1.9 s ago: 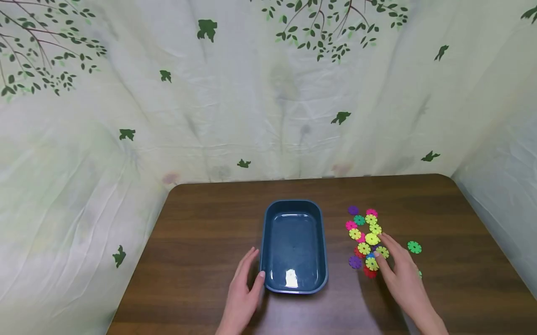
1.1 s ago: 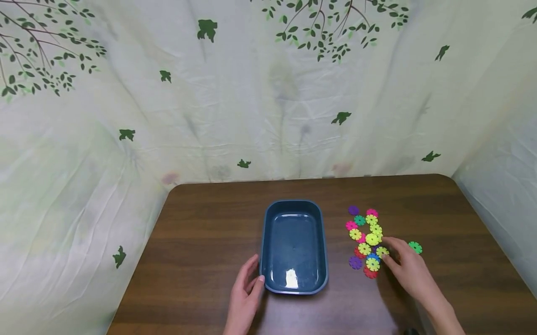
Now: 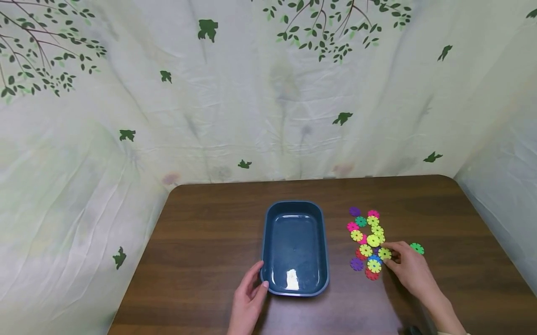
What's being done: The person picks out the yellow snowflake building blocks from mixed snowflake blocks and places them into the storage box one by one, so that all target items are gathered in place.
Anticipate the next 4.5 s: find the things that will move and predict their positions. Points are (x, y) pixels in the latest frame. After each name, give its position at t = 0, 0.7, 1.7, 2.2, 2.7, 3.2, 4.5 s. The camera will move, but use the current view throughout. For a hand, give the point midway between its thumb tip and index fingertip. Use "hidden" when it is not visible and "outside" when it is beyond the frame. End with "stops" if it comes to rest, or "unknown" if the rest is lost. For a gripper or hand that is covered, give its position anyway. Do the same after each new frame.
yellow snowflake block: (384, 253) (382, 248) (362, 240) (351, 238) (342, 239) (333, 242) (309, 259)
right hand: (375, 254) (377, 247) (357, 239) (347, 238) (338, 237) (328, 240) (303, 258)

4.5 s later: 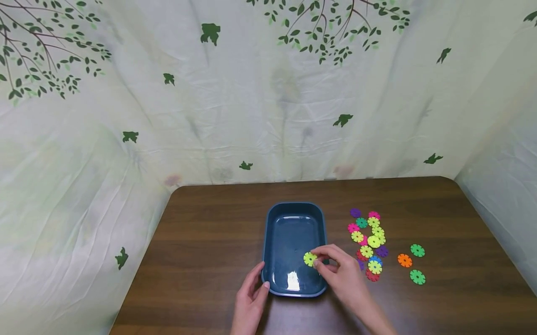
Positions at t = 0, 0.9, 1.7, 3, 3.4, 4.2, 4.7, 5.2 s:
yellow snowflake block: (310, 259) (297, 269) (285, 272) (275, 277) stops
right hand: (304, 258) (290, 267) (278, 269) (269, 273) (270, 272) (275, 266) (297, 258) (327, 249)

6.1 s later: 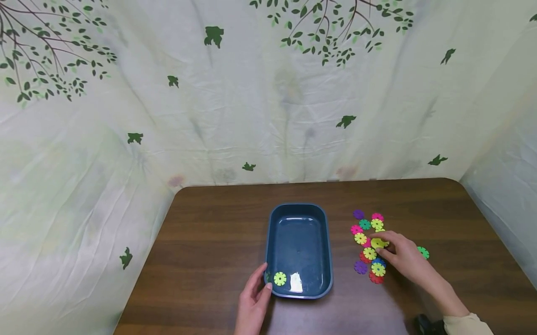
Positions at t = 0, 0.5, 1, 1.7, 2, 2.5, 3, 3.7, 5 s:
yellow snowflake block: (378, 244) (378, 244) (378, 241) (364, 235) (355, 232) (336, 233) (322, 234) (304, 238) (280, 250)
right hand: (365, 244) (365, 243) (371, 240) (358, 233) (348, 232) (328, 232) (313, 231) (296, 235) (274, 246)

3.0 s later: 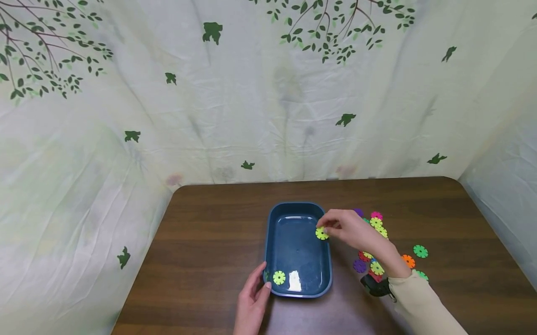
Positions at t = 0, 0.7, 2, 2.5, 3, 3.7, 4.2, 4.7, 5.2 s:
yellow snowflake block: (322, 233) (303, 237) (280, 249) (279, 255) (279, 261) stops
right hand: (313, 230) (295, 234) (273, 245) (270, 250) (272, 255) (272, 245) (277, 242) (297, 242) (320, 241)

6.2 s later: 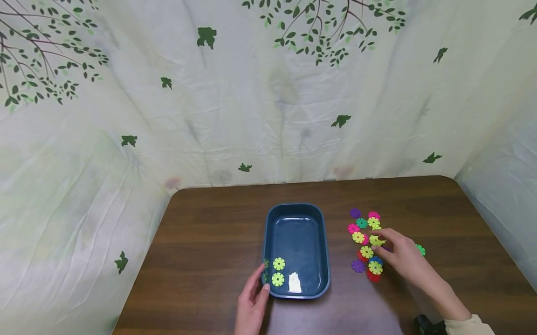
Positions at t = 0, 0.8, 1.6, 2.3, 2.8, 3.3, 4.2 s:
yellow snowflake block: (376, 240) (376, 239) (374, 238) (364, 235) (354, 230) (342, 227) (319, 228)
right hand: (361, 242) (363, 241) (367, 237) (357, 232) (348, 228) (335, 226) (311, 226)

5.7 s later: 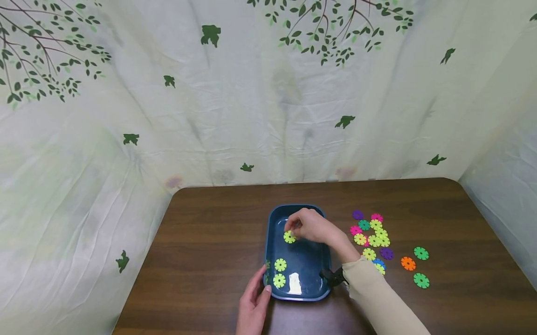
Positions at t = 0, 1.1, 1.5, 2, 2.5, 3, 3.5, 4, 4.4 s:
yellow snowflake block: (289, 236) (281, 246) (281, 249) stops
right hand: (281, 233) (273, 243) (273, 245) (272, 242) (273, 236) (282, 236) (297, 237) (314, 239) (330, 248)

